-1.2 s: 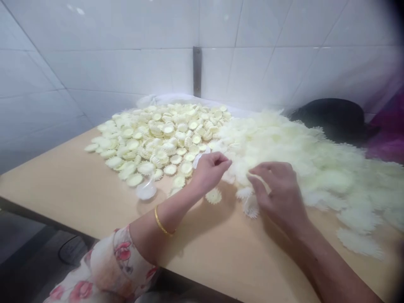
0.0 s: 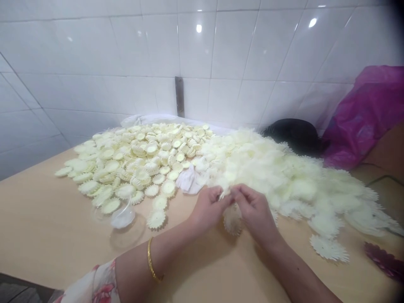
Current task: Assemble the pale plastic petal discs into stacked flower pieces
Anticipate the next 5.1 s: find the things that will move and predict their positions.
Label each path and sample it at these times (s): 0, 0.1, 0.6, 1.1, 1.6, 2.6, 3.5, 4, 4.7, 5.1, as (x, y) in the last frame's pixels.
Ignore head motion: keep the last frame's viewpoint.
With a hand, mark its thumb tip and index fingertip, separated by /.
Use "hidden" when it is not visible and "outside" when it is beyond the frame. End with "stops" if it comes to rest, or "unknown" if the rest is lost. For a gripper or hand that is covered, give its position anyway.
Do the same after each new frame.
stack of pale petal discs: (225, 193) (225, 193) (233, 195) (233, 197) (228, 199) (226, 197) (226, 199) (226, 196) (226, 194) (227, 200)
left hand: (237, 195)/(219, 204) (237, 194)/(217, 204) (227, 186)/(226, 205) (231, 190)/(223, 208) (229, 192)/(219, 208) (232, 196)/(229, 195) (227, 184)/(228, 198) (231, 193)/(225, 195) (227, 189)/(223, 199) (225, 184)/(219, 200)
right hand: (232, 188)/(231, 202) (233, 187)/(232, 201) (241, 182)/(244, 197) (248, 181)/(244, 187) (272, 174)/(267, 180) (239, 188)/(233, 189) (231, 192)/(227, 194) (235, 194)/(233, 198) (236, 190)/(235, 196) (232, 194)/(235, 204)

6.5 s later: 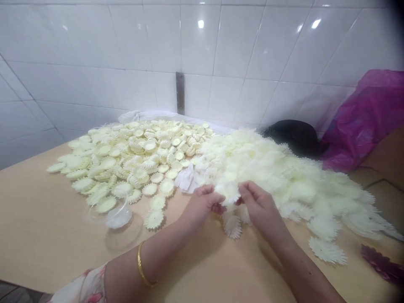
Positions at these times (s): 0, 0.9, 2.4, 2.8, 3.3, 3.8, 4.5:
stack of pale petal discs: (229, 194) (230, 191) (214, 212) (214, 210) (213, 207) (206, 200) (215, 209)
left hand: (227, 198)/(226, 198) (226, 197)/(214, 202) (234, 197)/(229, 195) (230, 194)/(229, 197) (223, 189)/(220, 195) (215, 182)/(209, 189) (227, 188)/(226, 197)
right hand: (239, 184)/(240, 199) (243, 183)/(245, 198) (234, 189)/(241, 208) (241, 183)/(248, 203) (246, 183)/(253, 201) (255, 180)/(252, 186) (234, 190)/(243, 204)

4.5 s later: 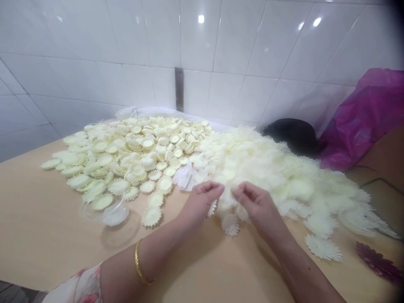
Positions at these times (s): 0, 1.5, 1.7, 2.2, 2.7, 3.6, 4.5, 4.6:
stack of pale petal discs: (213, 207) (195, 187) (193, 188) (206, 188) (208, 190) (217, 191) (212, 185) (209, 186)
left hand: (225, 186)/(224, 194) (194, 171)/(200, 177) (197, 179)/(197, 178) (207, 176)/(211, 175) (213, 182)/(208, 182) (216, 186)/(213, 184) (207, 184)/(205, 179) (202, 183)/(201, 178)
right hand: (232, 188)/(240, 202) (212, 212)/(206, 197) (224, 194)/(220, 185) (226, 184)/(223, 183) (213, 187)/(210, 185) (225, 183)/(225, 188) (234, 177)/(237, 184) (245, 174)/(248, 180)

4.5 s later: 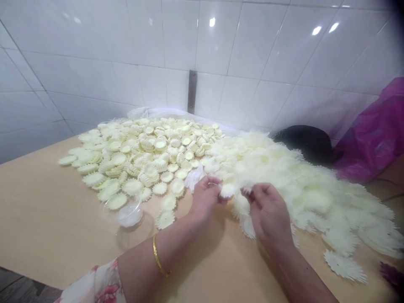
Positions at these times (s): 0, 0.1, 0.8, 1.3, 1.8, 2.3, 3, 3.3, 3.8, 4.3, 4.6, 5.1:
stack of pale petal discs: (227, 190) (223, 191) (232, 193) (236, 197) (237, 198) (235, 196) (238, 199) (234, 199) (234, 200) (229, 204) (227, 201) (231, 201)
left hand: (222, 189)/(220, 184) (216, 188)/(215, 183) (231, 190)/(227, 184) (237, 192)/(230, 195) (237, 194)/(231, 196) (238, 195)/(229, 197) (243, 201)/(238, 196) (235, 194)/(228, 197) (237, 190)/(233, 199) (237, 197)/(230, 192) (233, 199)/(229, 187) (234, 199)/(231, 186)
right hand: (254, 184)/(256, 192) (265, 182)/(268, 188) (235, 198)/(235, 195) (241, 189)/(239, 204) (239, 192)/(242, 204) (240, 191)/(239, 199) (237, 195)/(252, 210) (236, 196)/(242, 210) (236, 197)/(250, 211) (237, 200)/(244, 213) (239, 197)/(245, 206) (240, 193)/(245, 207)

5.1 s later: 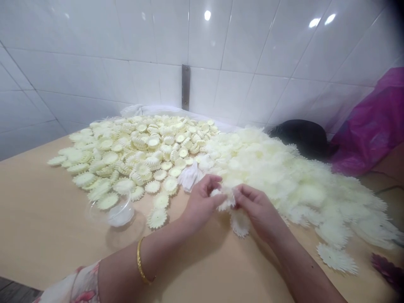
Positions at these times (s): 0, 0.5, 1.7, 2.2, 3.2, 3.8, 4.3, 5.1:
stack of pale petal discs: (223, 198) (223, 195) (220, 192) (216, 192) (220, 202) (212, 194) (219, 192) (227, 197)
left hand: (227, 197)/(224, 183) (231, 197)/(229, 185) (232, 196)/(228, 190) (225, 195)/(225, 185) (237, 199)/(230, 201) (228, 191)/(222, 196) (213, 173)/(229, 186) (226, 192)/(222, 196)
right hand: (232, 190)/(237, 204) (238, 184)/(243, 199) (234, 189)/(236, 202) (239, 186)/(245, 199) (229, 194)/(236, 215) (254, 179)/(257, 178) (229, 197)/(218, 190) (232, 191)/(232, 201)

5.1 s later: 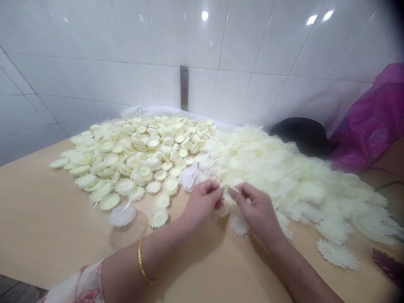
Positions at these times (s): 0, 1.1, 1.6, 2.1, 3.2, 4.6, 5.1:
stack of pale petal discs: (227, 195) (220, 193) (222, 200) (231, 193) (229, 192) (226, 197) (217, 189)
right hand: (232, 189)/(232, 199) (228, 194)/(225, 191) (231, 194)/(226, 201) (241, 186)/(241, 196) (230, 190)/(244, 205) (241, 184)/(243, 193) (261, 177)/(260, 182)

